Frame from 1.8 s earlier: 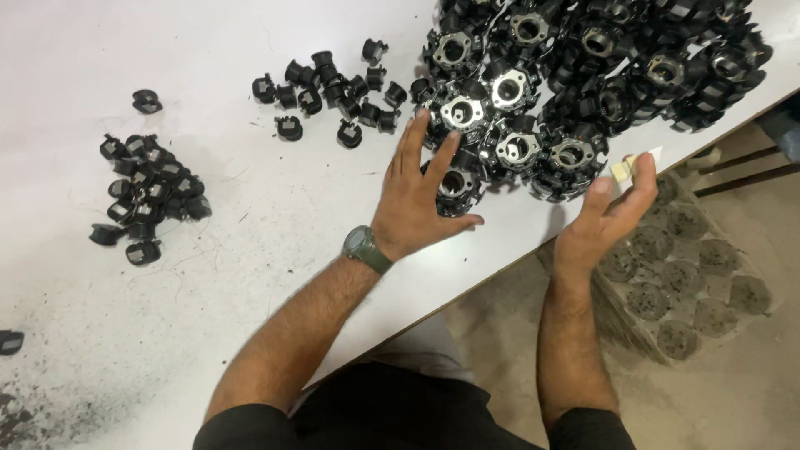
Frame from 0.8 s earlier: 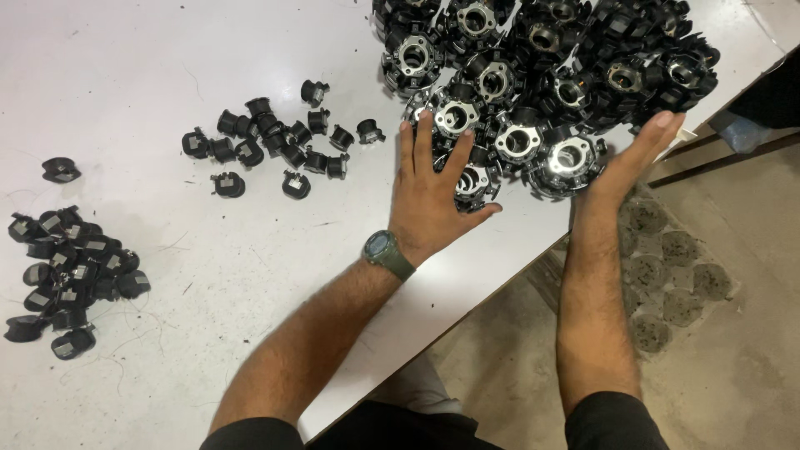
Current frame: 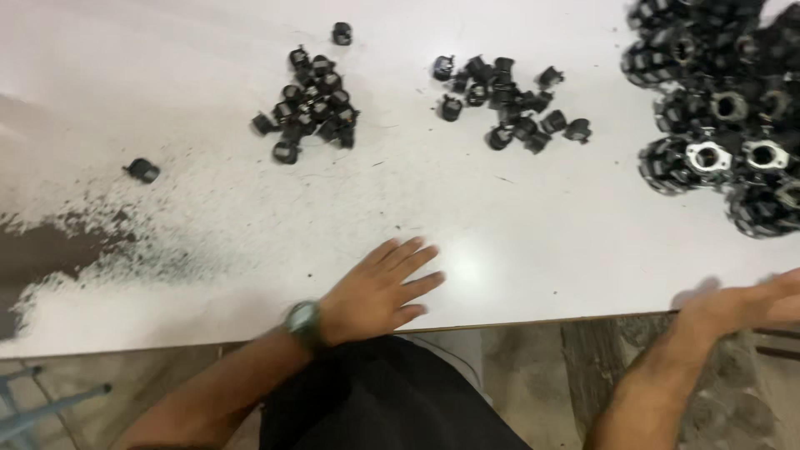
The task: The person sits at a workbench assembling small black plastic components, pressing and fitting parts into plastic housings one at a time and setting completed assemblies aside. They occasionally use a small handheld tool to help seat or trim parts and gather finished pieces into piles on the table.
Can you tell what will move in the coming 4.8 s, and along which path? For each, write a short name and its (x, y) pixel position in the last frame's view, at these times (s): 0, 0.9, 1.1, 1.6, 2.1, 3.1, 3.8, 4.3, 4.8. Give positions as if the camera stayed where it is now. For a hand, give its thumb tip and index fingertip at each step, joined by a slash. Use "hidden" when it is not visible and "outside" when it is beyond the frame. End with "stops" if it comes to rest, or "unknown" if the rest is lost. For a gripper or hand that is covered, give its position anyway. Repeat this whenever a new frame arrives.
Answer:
small blade with taped handle: hidden (353, 311) (357, 331) (381, 327) (353, 327) (342, 367) (345, 371) (341, 380) (333, 366)
small black plastic bobbin: (142, 170) (198, 266) (279, 327) (319, 346) (331, 341) stops
left hand: (424, 310)/(441, 272) (198, 274)/(190, 247) (287, 329)/(273, 326) (304, 362)/(308, 327) (306, 365)/(308, 359) (316, 358)/(314, 345) (322, 356)/(321, 356) (317, 352)/(315, 348) (310, 355)/(313, 348)
right hand: (777, 254)/outside (348, 334)/(348, 319) (361, 341)/(365, 328) (376, 353)/(372, 336) (332, 356)/(342, 337) (339, 365)/(337, 362) (338, 365)/(336, 364) (337, 369)/(333, 371) (335, 365)/(325, 364)

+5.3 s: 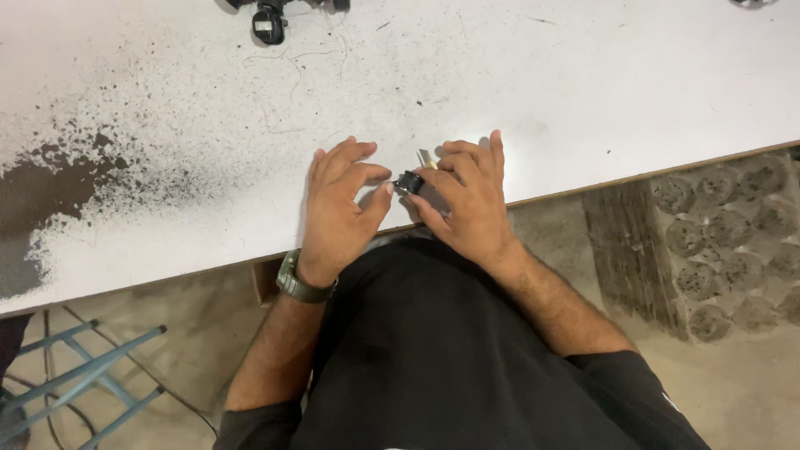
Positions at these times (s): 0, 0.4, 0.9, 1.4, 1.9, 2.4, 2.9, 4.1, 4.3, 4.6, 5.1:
small blade with taped handle: (426, 160) (433, 167) (432, 175) (437, 173) (434, 170) (430, 166) (433, 201) (436, 129) (367, 179) (463, 129) (435, 158)
small black plastic bobbin: (409, 184) (418, 191) (415, 199) (419, 194) (417, 193) (412, 191) (421, 185) hidden hidden hidden hidden
small black plastic bobbin: (268, 26) (268, 26) (268, 26) (268, 26) (268, 26) (268, 26) (268, 26) (268, 26) (275, 19) (382, 171) (417, 181)
left hand: (385, 188)/(383, 177) (405, 188)/(400, 185) (397, 196)/(396, 194) (409, 200)/(403, 203) (400, 196)/(395, 190) (392, 200)/(390, 190) (406, 197)/(401, 186) (308, 84)/(272, 63) (301, 34)/(273, 25) (373, 177)/(391, 150) (332, 176)/(333, 171)
right hand: (415, 202)/(420, 173) (419, 208)/(425, 183) (416, 215)/(426, 189) (417, 213)/(429, 188) (423, 212)/(427, 186) (423, 205)/(421, 181) (431, 207)/(436, 197) (438, 141)/(435, 125) (398, 194)/(384, 185) (456, 177)/(448, 151) (420, 199)/(430, 177)

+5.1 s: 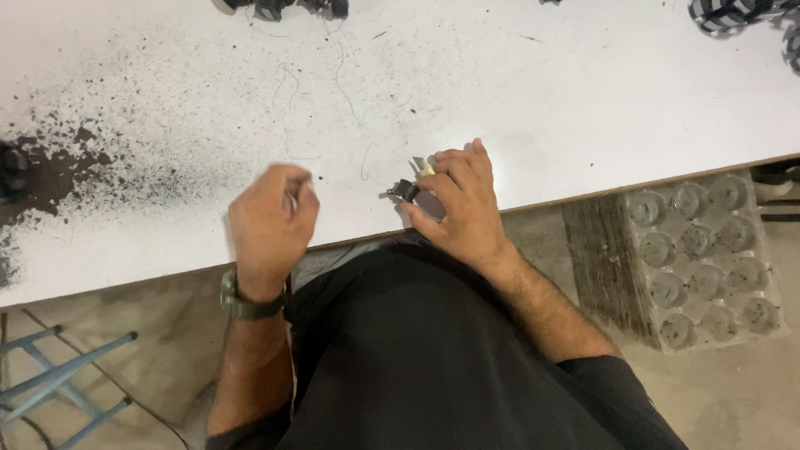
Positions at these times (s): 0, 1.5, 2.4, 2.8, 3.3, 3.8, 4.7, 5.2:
small blade with taped handle: (424, 169) (421, 224) (440, 202) (432, 183) (431, 187) (426, 229) (305, 115) (352, 262)
small black plastic bobbin: (405, 191) (410, 200) (409, 202) (411, 202) (412, 207) (415, 206) hidden hidden
black stator with metal hub: (10, 172) (10, 172) (10, 172) (10, 172) (10, 172) (10, 172) (10, 172) (56, 132)
left hand: (322, 184)/(322, 178) (399, 213)/(398, 206) (382, 214)/(380, 192) (390, 212)/(389, 202) (392, 210)/(389, 202) (403, 217)/(393, 216) (240, 256)/(239, 252) (97, 128)/outside
right hand: (408, 209)/(419, 187) (421, 228)/(421, 221) (437, 214)/(423, 207) (413, 216)/(420, 192) (413, 222)/(420, 201) (422, 227)/(425, 219) (313, 126)/(321, 120) (355, 273)/(355, 267)

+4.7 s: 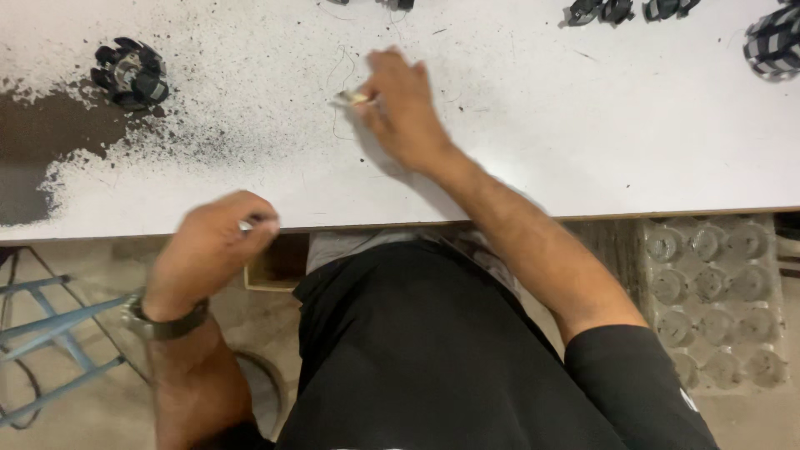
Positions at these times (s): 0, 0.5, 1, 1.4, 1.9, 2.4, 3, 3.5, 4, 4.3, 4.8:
small blade with taped handle: (354, 98) (382, 245) (475, 188) (467, 208) (466, 211) (457, 225) (460, 222) (464, 220) (469, 210) (471, 211) (464, 224)
black stator with metal hub: (129, 75) (127, 76) (382, 183) (437, 205) (437, 203) (431, 206) (432, 208) (436, 207) (434, 212) (434, 210) (437, 216)
left hand: (271, 224)/(270, 221) (155, 80)/(66, 35) (397, 216)/(381, 139) (440, 213)/(427, 187) (439, 208)/(431, 194) (432, 209)/(432, 195) (439, 211)/(437, 203) (434, 207)/(427, 207) (427, 198)/(426, 179) (425, 200)/(425, 193) (428, 199)/(430, 188)
right hand: (359, 110)/(368, 105) (384, 256)/(385, 251) (476, 198)/(491, 188) (459, 208)/(474, 192) (460, 214)/(472, 203) (450, 222)/(456, 213) (453, 221)/(458, 209) (456, 221)/(459, 211) (463, 209)/(470, 200) (462, 207)/(468, 198) (452, 221)/(459, 212)

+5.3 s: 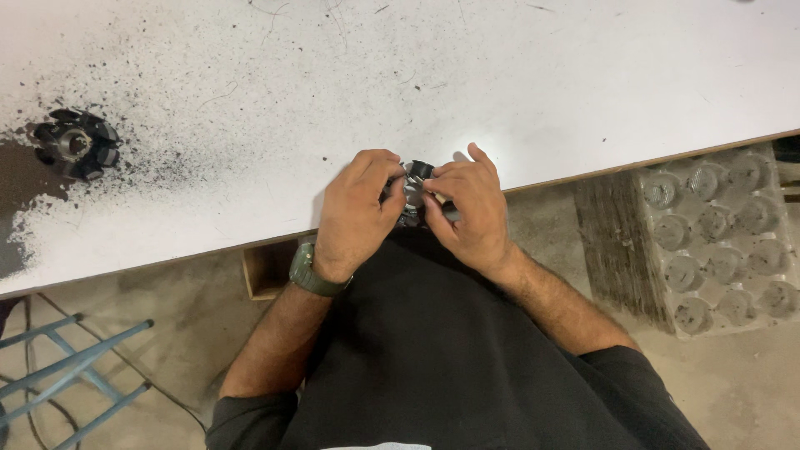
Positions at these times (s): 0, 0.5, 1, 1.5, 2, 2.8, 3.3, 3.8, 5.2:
small blade with taped handle: (438, 198) (434, 200) (437, 196) (461, 19) (470, 63) (483, 129) (457, 156) (443, 158) (441, 183)
black stator with metal hub: (410, 194) (411, 193) (413, 185) outside (461, 51) (668, 52) stops
black stator with metal hub: (75, 144) (75, 144) (75, 144) (75, 144) (75, 144) (284, 111) (415, 172) (412, 171) (409, 173)
left hand: (400, 181)/(398, 169) (396, 187)/(392, 178) (388, 205)/(384, 199) (299, 240)/(293, 231) (244, 220)/(233, 203) (326, 136)/(255, 47) (432, 185)/(408, 155) (411, 165)/(393, 162) (407, 174)/(405, 161)
right hand: (428, 197)/(430, 185) (422, 199)/(424, 188) (432, 179)/(425, 169) (460, 20)/(460, 7) (471, 104)/(461, 93) (484, 138)/(492, 125) (455, 167)/(463, 148) (438, 163)/(444, 145) (434, 184)/(433, 169)

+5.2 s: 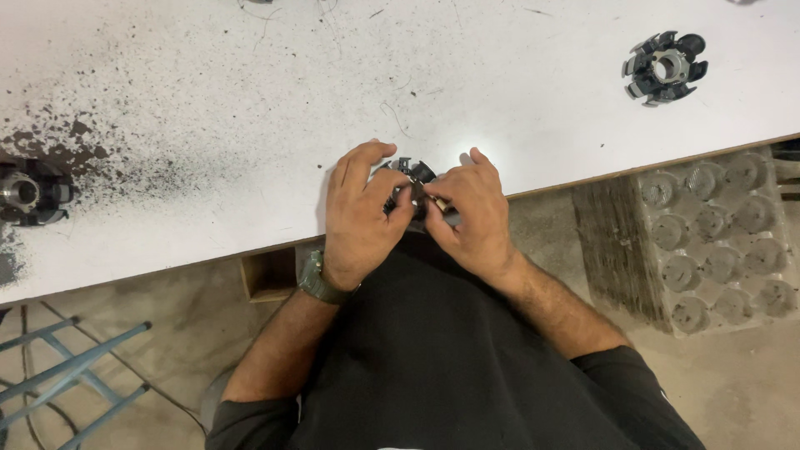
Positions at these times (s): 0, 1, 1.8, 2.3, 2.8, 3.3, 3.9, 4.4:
small blade with taped handle: (439, 202) (441, 201) (440, 202) (437, 203) (450, 188) (443, 189) (444, 183) (438, 200)
left hand: (404, 194)/(402, 182) (408, 197)/(401, 186) (413, 190)/(406, 189) (407, 191)/(398, 191) (385, 186)/(373, 168) (399, 189)/(391, 173) (399, 195)/(402, 181) (400, 186)/(399, 174)
right hand: (431, 203)/(431, 189) (433, 202)/(433, 188) (433, 202)/(433, 190) (430, 201)/(429, 191) (443, 189)/(446, 178) (433, 188)/(436, 178) (434, 185)/(437, 174) (429, 203)/(429, 190)

